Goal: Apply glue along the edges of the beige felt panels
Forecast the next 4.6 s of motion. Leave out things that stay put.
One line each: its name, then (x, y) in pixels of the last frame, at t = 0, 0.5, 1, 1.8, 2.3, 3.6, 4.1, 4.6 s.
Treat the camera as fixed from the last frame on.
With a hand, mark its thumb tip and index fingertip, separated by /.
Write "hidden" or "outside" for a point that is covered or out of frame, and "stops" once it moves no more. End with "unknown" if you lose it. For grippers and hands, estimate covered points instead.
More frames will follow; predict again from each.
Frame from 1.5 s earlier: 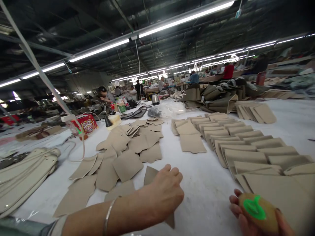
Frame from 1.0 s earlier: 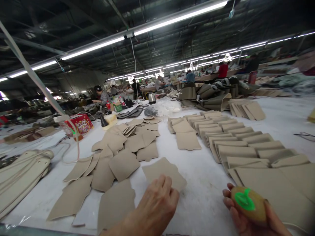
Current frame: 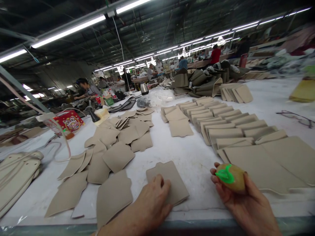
glue bottle with green nozzle: (231, 178) (228, 177) (204, 163) (179, 157) (180, 159) (184, 160) (184, 172) (185, 169)
beige felt panel: (168, 183) (152, 168) (145, 167) (146, 168) stops
left hand: (167, 205)/(170, 192) (162, 180)/(164, 176) (157, 171)/(160, 166) (154, 166)/(163, 163) (155, 167)/(163, 164) (155, 166)/(163, 158) stops
right hand: (235, 174)/(221, 164) (233, 171)/(225, 164) (202, 163)/(207, 150) (174, 160)/(177, 146) (175, 160)/(178, 148) (180, 164)/(184, 151) (181, 172)/(183, 159) (181, 170)/(184, 156)

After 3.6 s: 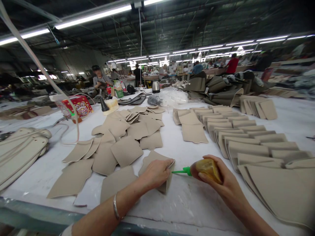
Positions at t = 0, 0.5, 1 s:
glue bottle with green nozzle: (205, 171) (205, 184) (204, 181)
right hand: (201, 174)/(204, 161) (201, 184)/(203, 169) (201, 181)/(203, 166)

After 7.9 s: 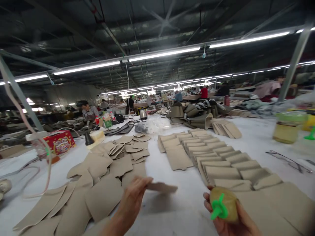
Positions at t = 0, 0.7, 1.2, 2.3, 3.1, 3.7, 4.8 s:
glue bottle with green nozzle: (224, 205) (228, 223) (208, 234) (175, 220) (181, 225) (181, 229) outside
beige felt panel: (161, 187) outside outside (128, 231) (130, 232) (130, 235) (129, 235)
left hand: (145, 185)/(154, 182) outside/(166, 235) outside/(151, 223) (145, 230)/(151, 228) (145, 230)/(154, 229) (144, 229)/(154, 220) (144, 229)/(153, 216)
right hand: (232, 197)/(214, 190) (227, 218)/(219, 202) (201, 231)/(204, 207) (169, 224)/(172, 201) (173, 224)/(177, 204) (175, 229)/(180, 208) outside/(179, 219)

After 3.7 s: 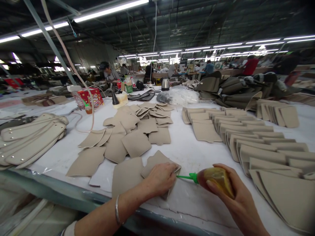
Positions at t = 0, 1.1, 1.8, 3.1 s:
glue bottle with green nozzle: (215, 182) (212, 190) (213, 183) (211, 190)
right hand: (210, 180)/(214, 168) (209, 189)/(211, 175) (208, 180)/(213, 167) (208, 186)/(209, 174)

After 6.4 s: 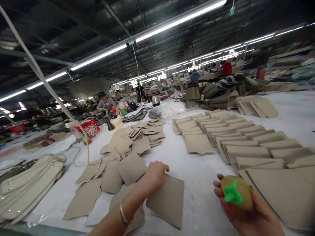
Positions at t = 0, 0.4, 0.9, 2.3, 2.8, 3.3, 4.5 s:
glue bottle with green nozzle: (237, 193) (230, 192) hidden (208, 189) (208, 187) (209, 209) (211, 206)
beige felt panel: (166, 199) (165, 193) (161, 190) (161, 188) (160, 190) (162, 192) (161, 192)
left hand: (162, 175)/(170, 173) (179, 208)/(174, 194) (170, 191)/(178, 184) (175, 193)/(179, 189) (173, 191)/(179, 188) (172, 191)/(179, 184) (173, 192)/(178, 182)
right hand: (242, 187)/(225, 178) (235, 185)/(224, 177) unknown

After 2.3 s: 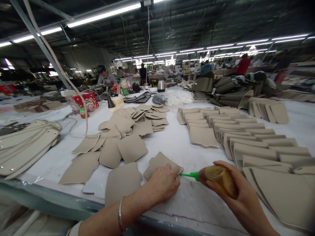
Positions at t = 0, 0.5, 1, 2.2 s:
glue bottle with green nozzle: (217, 180) (218, 178) (215, 198) (217, 195)
right hand: (210, 177)/(215, 164) (213, 178)/(217, 166) (211, 192)/(213, 177) (212, 197)/(214, 180)

